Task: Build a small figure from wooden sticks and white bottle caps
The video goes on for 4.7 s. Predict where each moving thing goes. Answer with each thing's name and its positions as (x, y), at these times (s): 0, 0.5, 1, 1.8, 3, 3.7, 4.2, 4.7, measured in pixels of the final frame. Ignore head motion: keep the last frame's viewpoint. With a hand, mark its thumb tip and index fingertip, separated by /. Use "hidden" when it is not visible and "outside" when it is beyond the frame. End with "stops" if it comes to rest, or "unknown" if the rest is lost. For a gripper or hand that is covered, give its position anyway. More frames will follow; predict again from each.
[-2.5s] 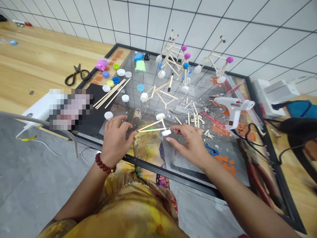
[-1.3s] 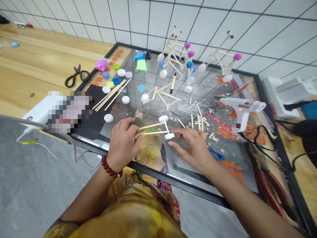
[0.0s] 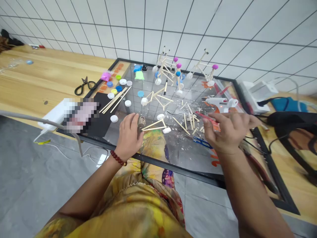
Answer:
left hand: (141, 131)/(139, 115) (117, 99)/(118, 96) (114, 106)/(113, 105) (128, 83)/(128, 76) (134, 87)/(128, 71) (135, 90)/(129, 71) (136, 91)/(130, 74) (137, 90)/(130, 71)
right hand: (202, 120)/(206, 116) (210, 113)/(215, 111) (206, 115)/(209, 114) (209, 114)/(212, 114) (213, 113)/(214, 113) (203, 114)/(202, 112) (214, 114)/(214, 113) (210, 114)/(210, 113)

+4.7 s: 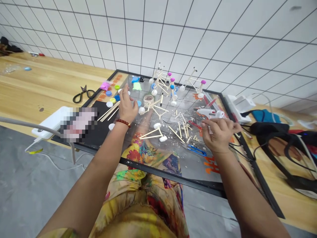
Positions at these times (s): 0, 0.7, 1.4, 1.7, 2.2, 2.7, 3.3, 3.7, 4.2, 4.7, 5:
left hand: (135, 101)/(130, 84) (138, 100)/(132, 82) (141, 103)/(138, 88) (141, 104)/(138, 89) (140, 104)/(137, 86) (145, 103)/(139, 87) (148, 103)/(141, 87) (144, 101)/(137, 83) (146, 99)/(137, 87) (146, 133)/(147, 127) (147, 142)/(147, 131)
right hand: (202, 124)/(202, 123) (201, 124)/(201, 124) (202, 124)/(202, 125) (202, 124)/(202, 125) (201, 125)/(201, 125) (198, 126)/(198, 126) (195, 128)/(195, 127) (195, 128)/(194, 127) (189, 127)/(187, 126) (178, 130)/(173, 128) (174, 127)/(169, 122)

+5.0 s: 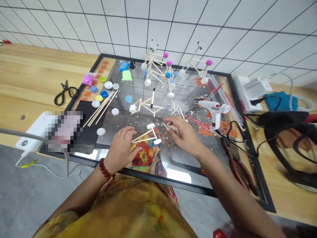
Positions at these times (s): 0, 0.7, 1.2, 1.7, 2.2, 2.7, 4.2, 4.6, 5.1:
left hand: (139, 145)/(138, 134) (138, 138)/(139, 137) (143, 137)/(142, 136) (144, 136)/(142, 139) (142, 137)/(142, 140) (140, 137)/(141, 140) (143, 144)/(144, 144) stops
right hand: (168, 127)/(163, 122) (164, 127)/(149, 121) (156, 142)/(162, 129) (155, 142)/(160, 138) stops

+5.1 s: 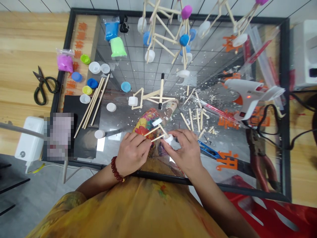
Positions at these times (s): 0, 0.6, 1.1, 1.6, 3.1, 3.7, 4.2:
left hand: (149, 143)/(151, 143) (150, 143)/(150, 141) (136, 140)/(137, 134) (133, 160)/(136, 156) (109, 114)/(115, 108) (121, 91)/(130, 82) (112, 82)/(114, 70)
right hand: (163, 139)/(168, 133) (163, 140)/(168, 133) (170, 143)/(179, 132) (232, 151)/(225, 139) (190, 138)/(188, 131) (189, 137)/(187, 133) (196, 134)/(193, 130)

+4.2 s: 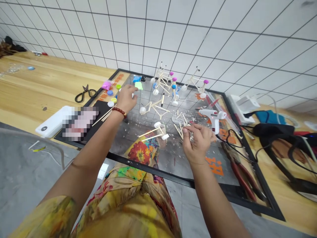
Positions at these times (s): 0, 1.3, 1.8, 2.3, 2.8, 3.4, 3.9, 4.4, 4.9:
stick bicycle frame with black-tipped handlebar and white cap: (156, 106) (157, 104) (149, 94) (151, 96) (152, 96) (149, 92) stops
left hand: (134, 96)/(138, 91) (152, 115)/(149, 98) (150, 108)/(140, 96) (152, 105)/(144, 97) (149, 102)/(146, 95) (147, 99)/(146, 100) (144, 95)/(146, 100) (145, 95)/(146, 100) (147, 98)/(147, 100)
right hand: (184, 129)/(183, 129) (185, 128)/(185, 128) (185, 128)/(185, 128) (185, 129)/(186, 128) (190, 124)/(189, 125) (176, 110)/(175, 112) (175, 112)/(171, 115) (178, 111)/(174, 114) (179, 111)/(174, 113)

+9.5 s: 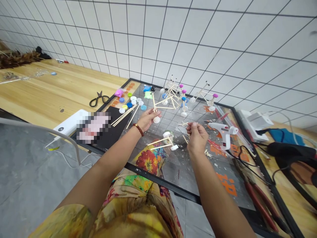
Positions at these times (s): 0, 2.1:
stick bicycle frame with black-tipped handlebar and white cap: (161, 104) (172, 118)
left hand: (162, 112)/(158, 110) (166, 109)/(163, 90)

